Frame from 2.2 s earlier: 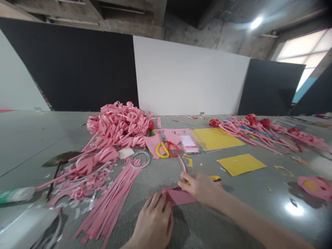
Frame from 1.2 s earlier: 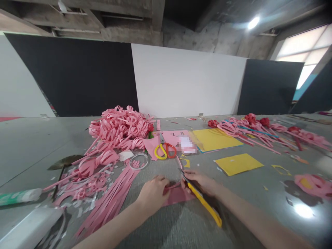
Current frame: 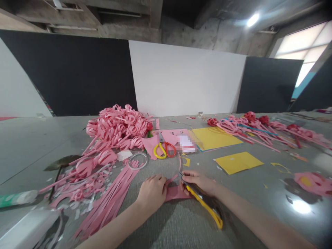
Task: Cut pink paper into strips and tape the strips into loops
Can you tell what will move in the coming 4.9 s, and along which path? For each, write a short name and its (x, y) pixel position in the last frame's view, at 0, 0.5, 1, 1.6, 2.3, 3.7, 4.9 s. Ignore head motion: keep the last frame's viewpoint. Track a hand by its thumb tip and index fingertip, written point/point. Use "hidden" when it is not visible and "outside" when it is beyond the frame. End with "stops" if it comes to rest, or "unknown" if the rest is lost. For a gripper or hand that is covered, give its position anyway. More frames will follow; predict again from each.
yellow and black utility knife: (202, 199) (202, 200) (203, 202) (197, 188) (196, 179) (195, 177) (202, 175)
left hand: (165, 184)/(166, 187) (163, 184)/(163, 188) (163, 207)/(167, 201) (164, 210)/(167, 196) (163, 210)/(169, 203) stops
right hand: (182, 177)/(183, 181) (182, 178)/(183, 182) (182, 177)/(183, 182) (183, 166)/(184, 174) (177, 187)/(174, 186) (176, 187)/(174, 189) (179, 184)/(179, 186)

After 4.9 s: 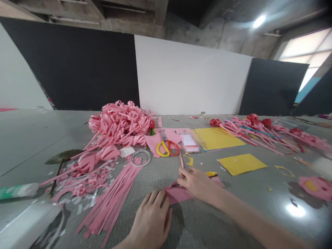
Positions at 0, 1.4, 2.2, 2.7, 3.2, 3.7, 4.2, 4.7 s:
yellow and black utility knife: (206, 175) (209, 209) (210, 208) (224, 177) (228, 174) (221, 177) (219, 173) (218, 173)
wide pink paper piece: (182, 194) (172, 202) (172, 202) (140, 158) (155, 184) (158, 181) (153, 188) (153, 188)
narrow pink paper strip: (182, 165) (180, 174) (179, 175) (143, 175) (135, 190) (148, 198) (144, 207) (145, 207)
left hand: (166, 209)/(172, 203) (161, 190)/(164, 195) (161, 194)/(166, 190) (131, 143)/(130, 142) (183, 189)/(190, 186) (185, 210)/(190, 193) stops
right hand: (183, 183)/(182, 185) (184, 199)/(186, 207) (183, 197)/(185, 205) (205, 153)/(206, 162) (210, 149)/(210, 157) (203, 155)/(205, 163) (195, 178)/(194, 181) (193, 183)/(194, 185)

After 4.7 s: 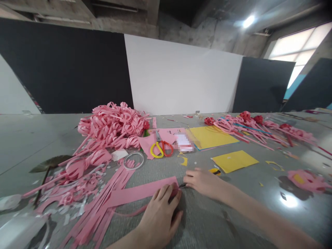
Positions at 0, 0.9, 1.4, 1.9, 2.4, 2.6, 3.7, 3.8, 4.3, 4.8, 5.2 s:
yellow and black utility knife: (211, 172) (210, 170) (219, 168) (205, 177) (184, 179) (179, 186) (212, 188) stops
wide pink paper piece: (144, 192) (144, 194) (144, 195) (152, 189) (152, 189) (152, 189) (152, 189) (152, 189) (164, 181) (181, 178) (177, 172)
narrow pink paper strip: (136, 212) (133, 207) (133, 208) (144, 205) (140, 205) (140, 205) (152, 205) (152, 207) (147, 222) (140, 175) (125, 200)
left hand: (180, 212)/(183, 192) (178, 212)/(182, 192) (178, 212)/(183, 193) (175, 212)/(193, 208) (184, 191)/(182, 201) (179, 185)/(176, 208) (178, 225)/(181, 216) (178, 227)/(181, 216) (178, 229)/(178, 215) (152, 189)/(151, 184) (148, 186)/(148, 180)
right hand: (187, 184)/(188, 185) (189, 181)/(190, 187) (195, 177)/(196, 181) (195, 158)/(199, 164) (188, 163)/(191, 169) (184, 169)/(185, 173) (201, 167)/(205, 173) (201, 168)/(200, 169) (193, 197)/(177, 196) (196, 203)/(188, 198) (184, 191)/(180, 191)

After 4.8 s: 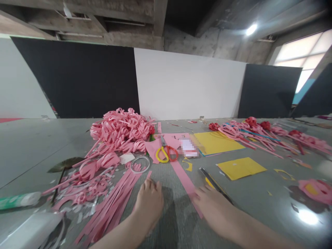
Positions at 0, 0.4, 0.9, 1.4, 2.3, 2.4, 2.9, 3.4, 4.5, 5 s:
wide pink paper piece: (187, 183) (183, 177) stops
narrow pink paper strip: (147, 178) (133, 201) (131, 203) (130, 203) (130, 207) (130, 207) (130, 207) (130, 207) hidden hidden
bunch of pink paper strips: (113, 205) (113, 205) (113, 205) (113, 205) (112, 210) (111, 208) (113, 213) hidden (120, 210) (136, 211)
left hand: (159, 192)/(157, 188) (154, 190)/(154, 184) (151, 190)/(152, 180) (153, 190)/(153, 185) (132, 177)/(134, 177) (126, 184)/(126, 184) (122, 200)/(127, 201) unknown
right hand: (202, 209)/(193, 203) (189, 196)/(186, 196) (146, 168)/(144, 166) (148, 169)/(144, 170) (148, 167)/(144, 169) (149, 167)/(144, 169) (148, 168)/(144, 170) (148, 168)/(145, 170) (146, 164)/(141, 163) (146, 170)/(143, 173)

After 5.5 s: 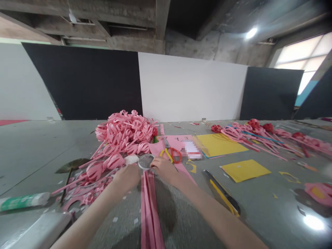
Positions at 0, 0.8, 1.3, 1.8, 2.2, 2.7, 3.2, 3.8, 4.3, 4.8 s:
bunch of pink paper strips: (150, 207) (150, 218) (164, 208) (165, 197) (165, 190) (166, 197) (167, 198) (172, 204) stops
left hand: (143, 175)/(140, 173) (141, 172)/(140, 169) (137, 170)/(140, 168) unknown
right hand: (153, 167)/(150, 169) (140, 206)/(134, 196) (158, 237)/(147, 214) (183, 189)/(179, 190) (181, 190)/(178, 191) (186, 187)/(182, 187) (190, 179)/(185, 170) (180, 185)/(180, 189) (180, 187)/(180, 184) (183, 183)/(179, 185)

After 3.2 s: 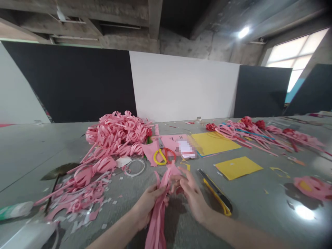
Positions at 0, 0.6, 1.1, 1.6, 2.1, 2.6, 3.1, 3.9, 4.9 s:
bunch of pink paper strips: (160, 201) (165, 207) (165, 206) (165, 206) (165, 208) (166, 208) (167, 207) (168, 209) (170, 208)
left hand: (168, 186)/(169, 189) (176, 193)/(176, 194) (174, 191)/(173, 192) (172, 190)/(172, 193) (175, 194)/(175, 197) (174, 195)/(173, 198) (172, 191)/(173, 194) (174, 192)/(173, 201) (171, 191)/(169, 199)
right hand: (182, 180)/(177, 171) (172, 187)/(172, 191) (172, 189)/(173, 185) (175, 184)/(172, 186) (171, 189)/(168, 189) (173, 188)/(169, 188) (173, 187)/(171, 187) (172, 188)/(172, 191) (173, 188)/(170, 187)

